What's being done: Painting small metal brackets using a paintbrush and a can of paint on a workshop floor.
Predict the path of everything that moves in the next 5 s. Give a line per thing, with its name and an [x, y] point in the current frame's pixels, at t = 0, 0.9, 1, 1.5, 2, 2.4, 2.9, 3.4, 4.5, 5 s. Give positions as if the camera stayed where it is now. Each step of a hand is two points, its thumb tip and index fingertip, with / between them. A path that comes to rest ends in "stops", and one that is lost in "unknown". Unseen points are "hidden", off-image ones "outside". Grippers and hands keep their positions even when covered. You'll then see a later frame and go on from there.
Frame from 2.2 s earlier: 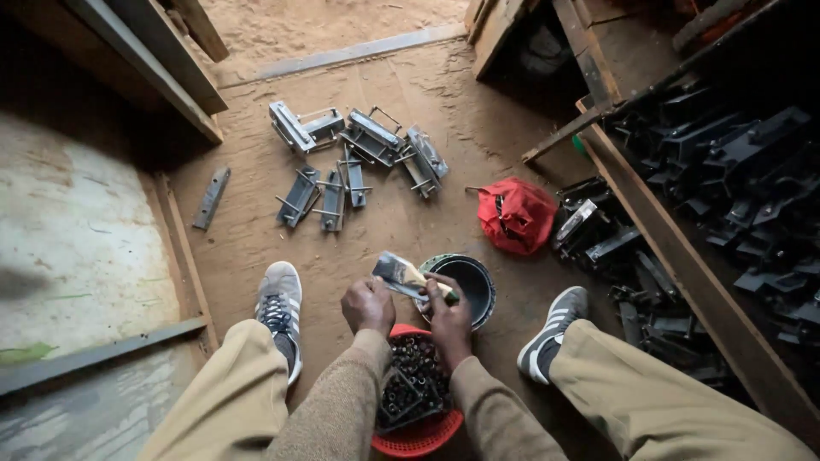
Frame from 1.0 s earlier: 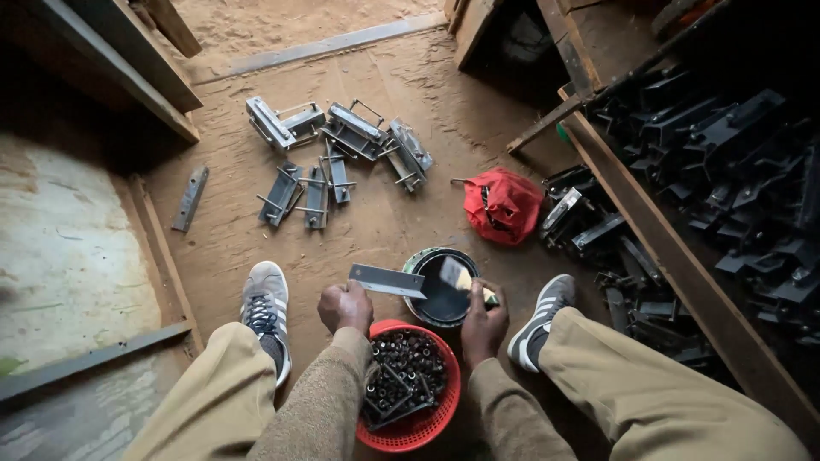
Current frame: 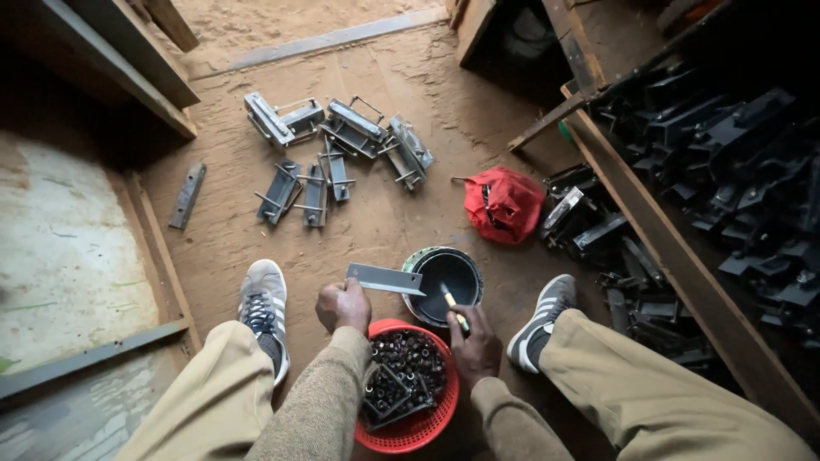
gray metal angle bracket: [384, 279] [388, 276] [388, 273] [388, 273] [385, 279] [386, 275] [390, 272] [399, 273] [395, 301] [392, 302]
paintbrush with green-tipped wooden handle: [452, 303] [450, 287] [463, 287] [457, 281] [391, 267] [398, 270] [466, 286] [464, 265] [457, 291] [465, 294]
left hand: [351, 283]/[360, 292] [353, 280]/[362, 288] [354, 280]/[361, 287] [353, 278]/[363, 284] [357, 277]/[366, 286] [356, 275]/[367, 285] [357, 277]/[366, 286] [374, 280]/[376, 288] [358, 321]/[359, 323] [355, 323]/[362, 308]
right hand: [449, 316]/[450, 311] [462, 289]/[460, 285] [471, 291]/[472, 288] [465, 286]/[463, 283] [404, 273]/[400, 264] [408, 279]/[405, 272] [473, 290]/[471, 286] [482, 271]/[477, 266] [461, 293]/[461, 288] [481, 294]/[476, 294]

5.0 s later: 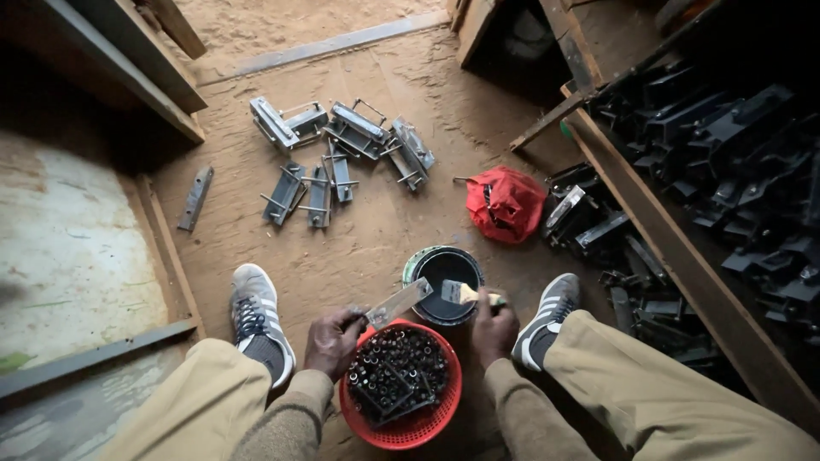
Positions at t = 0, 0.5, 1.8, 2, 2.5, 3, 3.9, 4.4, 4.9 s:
paintbrush with green-tipped wooden handle: [470, 295] [454, 291] [416, 305] [424, 301] [464, 289] [464, 287] [462, 292] [459, 296] [442, 279]
left hand: [361, 324]/[369, 309] [363, 318]/[368, 314] [368, 314]/[370, 316] [367, 313]/[371, 314] [366, 314]/[368, 315] [362, 313]/[368, 313] [376, 302]/[378, 292] [381, 301]/[372, 285] [369, 312]/[367, 325]
right hand: [487, 295]/[481, 294] [472, 285]/[466, 287] [445, 288]/[433, 299] [453, 287]/[443, 295] [468, 293]/[465, 293] [477, 291]/[473, 292] [485, 289]/[475, 291] [481, 289]/[470, 293] [447, 275]/[446, 276]

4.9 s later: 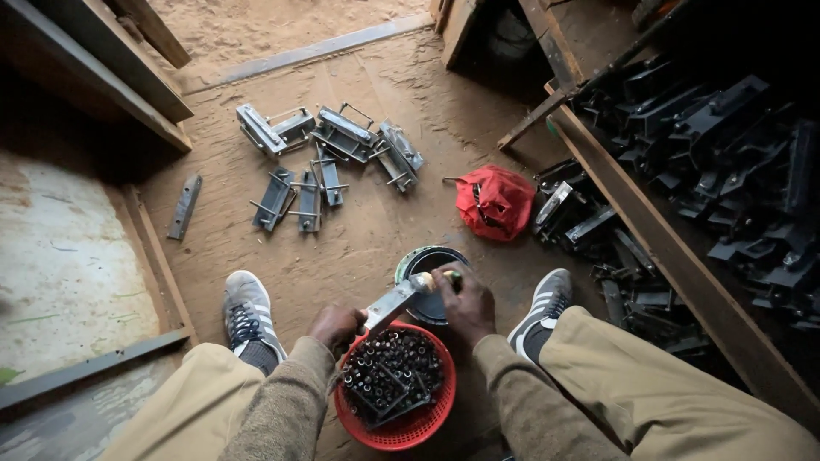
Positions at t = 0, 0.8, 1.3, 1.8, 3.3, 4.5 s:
paintbrush with green-tipped wooden handle: [433, 280] [421, 287] [426, 287] [432, 283] [404, 304] [465, 273]
right hand: [438, 277]/[437, 278] [431, 281]/[424, 284] [436, 280]/[430, 285] [430, 288]/[430, 290] [417, 308]/[412, 309] [464, 279]/[461, 279]

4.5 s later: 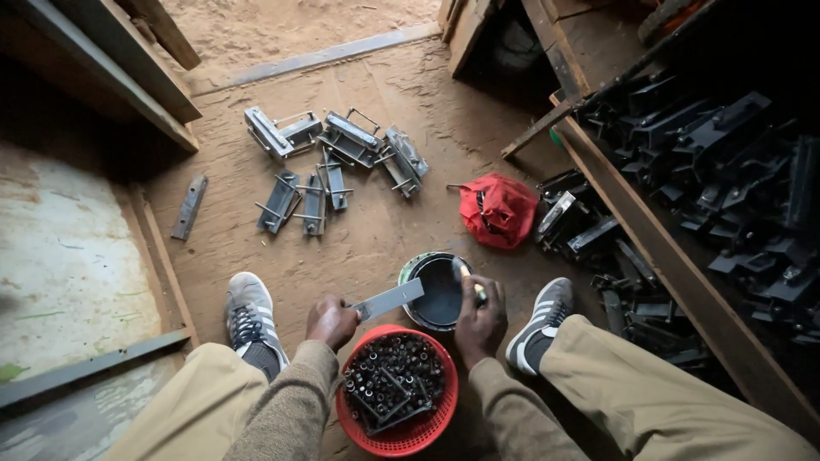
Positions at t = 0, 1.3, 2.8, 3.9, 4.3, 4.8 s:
gray metal angle bracket: [389, 300] [392, 304] [399, 260] [445, 242] [442, 240] [455, 248]
square metal U-bolt: [395, 387] [395, 387] [439, 321] [468, 264] [464, 263] [458, 263]
left hand: [357, 324]/[353, 324] [375, 320]/[368, 329] [376, 307]/[388, 314] [412, 284]/[416, 299] [408, 283]/[411, 300] [421, 288]/[417, 305]
right hand: [466, 285]/[462, 285] [482, 300]/[483, 312] [448, 336]/[460, 339] [500, 235]/[507, 232] [496, 237]/[500, 234] [488, 241]/[486, 231]

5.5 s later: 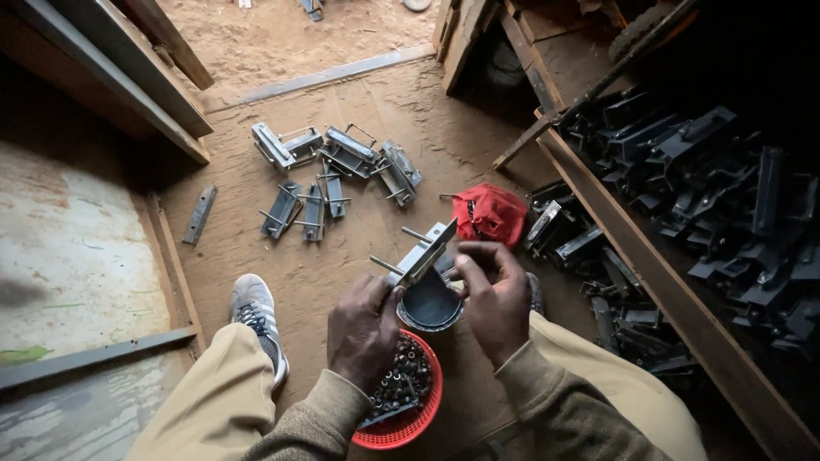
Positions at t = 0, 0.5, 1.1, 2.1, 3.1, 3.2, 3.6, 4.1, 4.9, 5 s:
gray metal angle bracket: [425, 255] [426, 299] [415, 299] [422, 307] [408, 316] [411, 315] [412, 308] [415, 306] [408, 308] [406, 305]
paintbrush with green-tipped wooden handle: [451, 270] [451, 270] [451, 270] [451, 270] [451, 270] [451, 270] [451, 270] [451, 270] [451, 270] [466, 277]
square metal U-bolt: [410, 255] [423, 276] [418, 289] [408, 296] [404, 314] [406, 313] [410, 311] [410, 305] [409, 296] [408, 293]
left hand: [395, 289]/[396, 300] [420, 329]/[418, 310] [422, 334]/[424, 330] [401, 309]/[399, 296] [401, 314]/[393, 323] [401, 312]/[393, 323] [406, 315]/[398, 322] [407, 306]/[404, 315] [402, 305]/[394, 312] [402, 304]/[391, 320]
right hand: [462, 264]/[458, 249] [417, 294]/[430, 288] [425, 297]/[431, 295] [421, 313]/[418, 301] [413, 303]/[423, 301] [440, 267]/[444, 267] [474, 280]/[474, 281] [428, 313]/[421, 304] [478, 298]/[496, 294] [477, 303]/[493, 305]

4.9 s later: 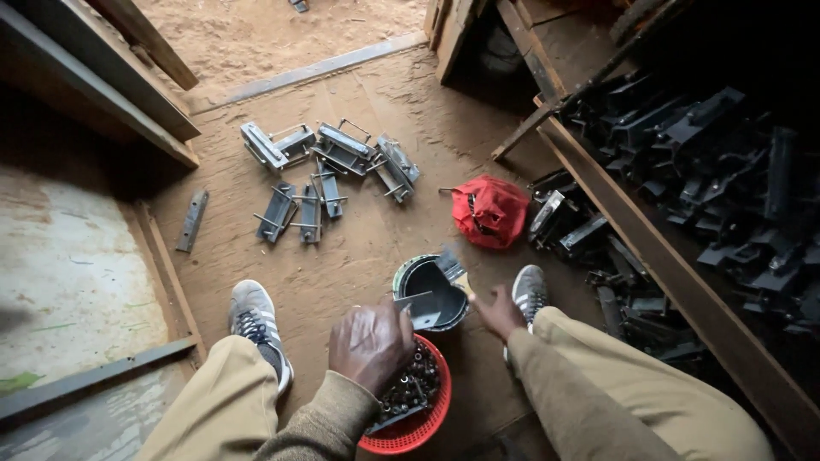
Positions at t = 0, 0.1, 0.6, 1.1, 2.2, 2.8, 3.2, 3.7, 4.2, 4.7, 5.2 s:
gray metal angle bracket: [405, 314] [403, 310] [394, 305] [379, 302] [375, 296] [373, 294] [367, 294] [368, 296] [371, 293] [375, 291] [377, 288]
paintbrush with green-tipped wooden handle: [461, 280] [463, 278] [481, 233] [433, 270] [444, 242] [448, 231] [432, 257] [447, 247] [449, 243] [464, 228] [456, 247]
left hand: [398, 311]/[391, 318] [399, 310]/[388, 326] [391, 303]/[384, 326] [392, 296]/[386, 314] [383, 291]/[376, 307] [383, 290]/[374, 305] [382, 287]/[373, 299] [389, 292]/[376, 304] [387, 290]/[376, 301] [384, 289]/[375, 300] [391, 289]/[376, 299]
right hand: [475, 294]/[494, 289] [474, 300]/[491, 301] [516, 228]/[509, 224] [449, 281]/[449, 276] [445, 279]/[447, 270] [458, 263]/[459, 254] [437, 287]/[437, 277] [439, 279]/[441, 270] [441, 270]/[442, 265] [449, 258]/[450, 255] [438, 262]/[440, 258]

